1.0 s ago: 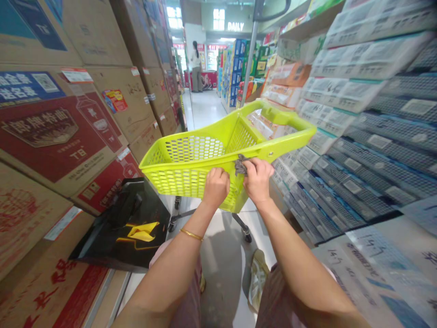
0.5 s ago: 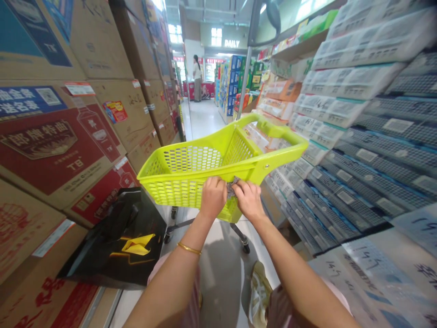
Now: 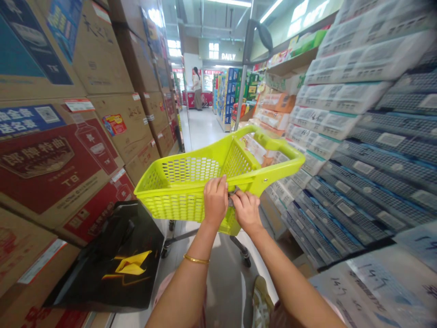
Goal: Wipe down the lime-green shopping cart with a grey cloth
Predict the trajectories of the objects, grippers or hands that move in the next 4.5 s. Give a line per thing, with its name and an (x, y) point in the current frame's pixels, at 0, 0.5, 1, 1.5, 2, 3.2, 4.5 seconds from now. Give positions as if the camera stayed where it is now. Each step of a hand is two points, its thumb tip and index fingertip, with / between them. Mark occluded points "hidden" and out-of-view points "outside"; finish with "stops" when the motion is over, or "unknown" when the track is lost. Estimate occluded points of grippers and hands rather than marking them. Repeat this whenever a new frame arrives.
lime-green shopping cart: (214, 180) (214, 178) (214, 178) (219, 176) (222, 177) (221, 180) (225, 181)
grey cloth: (233, 196) (239, 184) (236, 195) (232, 189) (233, 191) (268, 180) (254, 180)
left hand: (226, 186)/(227, 177) (227, 182)/(228, 182) (226, 182)/(230, 184) (226, 185)/(230, 185) (226, 181)/(229, 176) (232, 180)/(234, 184) (232, 182)/(234, 183)
right hand: (235, 201)/(231, 197) (245, 189)/(240, 183) (239, 199)/(233, 195) (238, 194)/(232, 189) (240, 197)/(233, 191) (270, 192)/(269, 176) (253, 190)/(248, 179)

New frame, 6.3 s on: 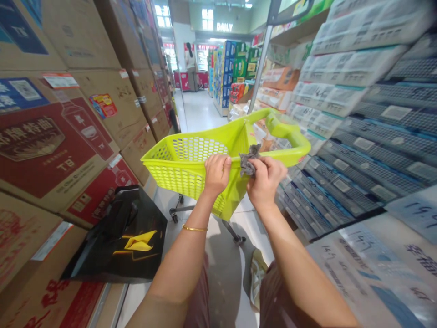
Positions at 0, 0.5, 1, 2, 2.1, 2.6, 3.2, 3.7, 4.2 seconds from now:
grey cloth: (249, 161) (229, 191) (232, 182) (231, 192) (238, 187) (231, 195) (236, 185) (233, 189) (231, 192)
left hand: (230, 160)/(231, 162) (230, 167)/(228, 157) (229, 168)/(227, 156) (226, 186)/(227, 182) (228, 188)/(228, 186) (224, 194)/(225, 195) (226, 192)/(225, 193) stops
right hand: (255, 172)/(248, 161) (235, 193)/(229, 191) (238, 186)/(232, 183) (238, 194)/(231, 191) (244, 188)/(237, 184) (237, 198)/(230, 195) (242, 188)/(235, 184) (239, 191)/(232, 187) (237, 196)/(231, 191)

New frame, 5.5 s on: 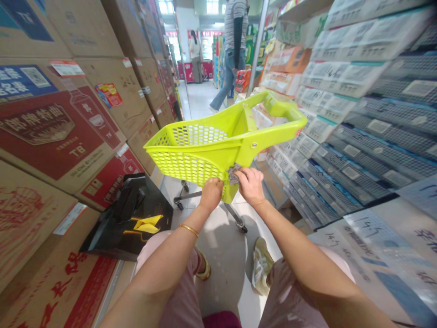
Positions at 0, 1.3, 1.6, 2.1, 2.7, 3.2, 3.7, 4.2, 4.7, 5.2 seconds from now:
grey cloth: (234, 174) (229, 186) (227, 187) (229, 185) (239, 163) (232, 178) (236, 162) (238, 156) (232, 167) (242, 134)
left hand: (222, 186)/(223, 187) (223, 186)/(223, 190) (223, 185)/(223, 189) (223, 186)/(223, 190) (225, 185)/(224, 190) (227, 176)/(227, 176) (227, 175)/(226, 178) (228, 174)/(225, 179) (226, 167)/(226, 170) (229, 140)/(234, 135)
right hand: (239, 178)/(233, 173) (233, 189)/(229, 185) (232, 189)/(228, 184) (233, 189)/(229, 184) (246, 167)/(239, 161) (239, 181)/(233, 177) (243, 165)/(237, 160) (246, 162)/(238, 155) (238, 169)/(232, 165) (248, 142)/(242, 133)

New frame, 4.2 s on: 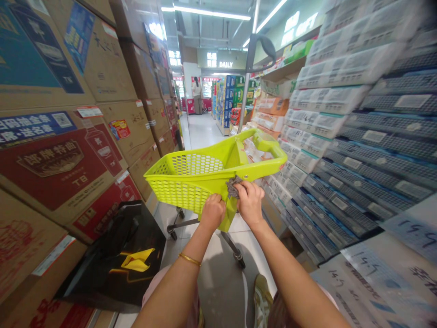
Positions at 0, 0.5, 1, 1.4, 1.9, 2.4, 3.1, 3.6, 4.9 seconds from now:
grey cloth: (234, 188) (229, 197) (237, 168) (232, 191) (242, 167) (235, 178) (234, 176) (261, 171) (239, 174)
left hand: (225, 203)/(223, 208) (223, 197)/(223, 200) (226, 173)/(230, 168) (226, 172)/(230, 169) (228, 173)/(232, 171) (227, 172)/(231, 173) (229, 174)/(229, 180) (228, 171)/(230, 176) (235, 173)/(239, 173)
right hand: (242, 193)/(234, 186) (234, 200)/(229, 195) (242, 176)/(237, 168) (237, 193)/(231, 189) (245, 176)/(243, 166) (239, 185)/(236, 177) (237, 184)/(235, 175) (263, 181)/(262, 166) (245, 184)/(241, 170)

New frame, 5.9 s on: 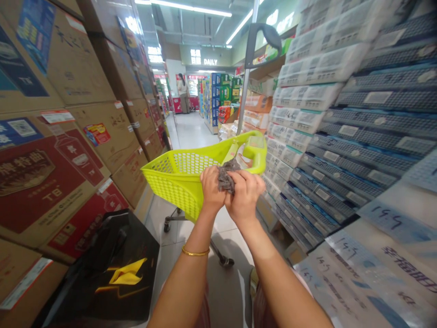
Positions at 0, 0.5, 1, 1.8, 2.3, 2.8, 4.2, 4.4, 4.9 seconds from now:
lime-green shopping cart: (202, 175) (204, 173) (205, 174) (204, 173) (197, 172) (186, 169) (183, 166) (177, 167) (177, 168)
grey cloth: (228, 177) (252, 170) (227, 174) (217, 174) (228, 170) (203, 169) (215, 160) (195, 169) (215, 161)
left hand: (226, 172)/(224, 178) (220, 168)/(223, 177) (217, 169)/(219, 177) (203, 165)/(206, 175) (200, 166)/(206, 172) (192, 165)/(194, 182) (186, 169)/(193, 179) (182, 169)/(188, 181) (181, 170)/(187, 181)
right hand: (233, 186)/(230, 174) (254, 180)/(256, 164) (235, 186)/(227, 170) (226, 184)/(218, 170) (229, 178)/(227, 166) (204, 171)/(203, 163) (213, 163)/(216, 158) (191, 171)/(195, 164) (211, 162)/(215, 158)

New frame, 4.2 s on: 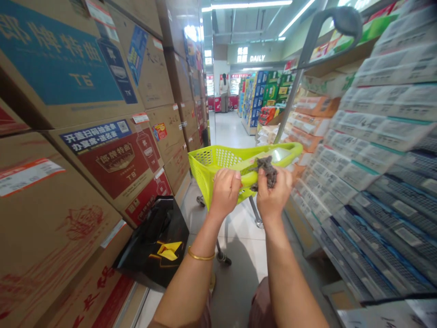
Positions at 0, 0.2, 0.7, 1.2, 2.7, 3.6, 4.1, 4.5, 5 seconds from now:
lime-green shopping cart: (234, 171) (229, 171) (228, 172) (229, 174) (237, 185) (253, 183) (249, 185) (251, 184) (248, 180)
grey cloth: (267, 170) (246, 176) (266, 171) (243, 177) (226, 183) (241, 178) (285, 174) (237, 178) (280, 171)
left hand: (238, 175)/(241, 185) (233, 175)/(235, 185) (233, 176)/(235, 186) (232, 174)/(232, 186) (216, 173)/(221, 177) (235, 176)/(234, 182) (233, 177)/(233, 179) (229, 175)/(230, 177) (227, 173)/(228, 175)
right hand: (264, 173)/(267, 168) (242, 178)/(246, 172) (261, 172)/(265, 168) (241, 180)/(244, 172) (223, 190)/(226, 177) (238, 184)/(241, 174) (280, 175)/(286, 168) (233, 185)/(235, 173) (277, 174)/(282, 167)

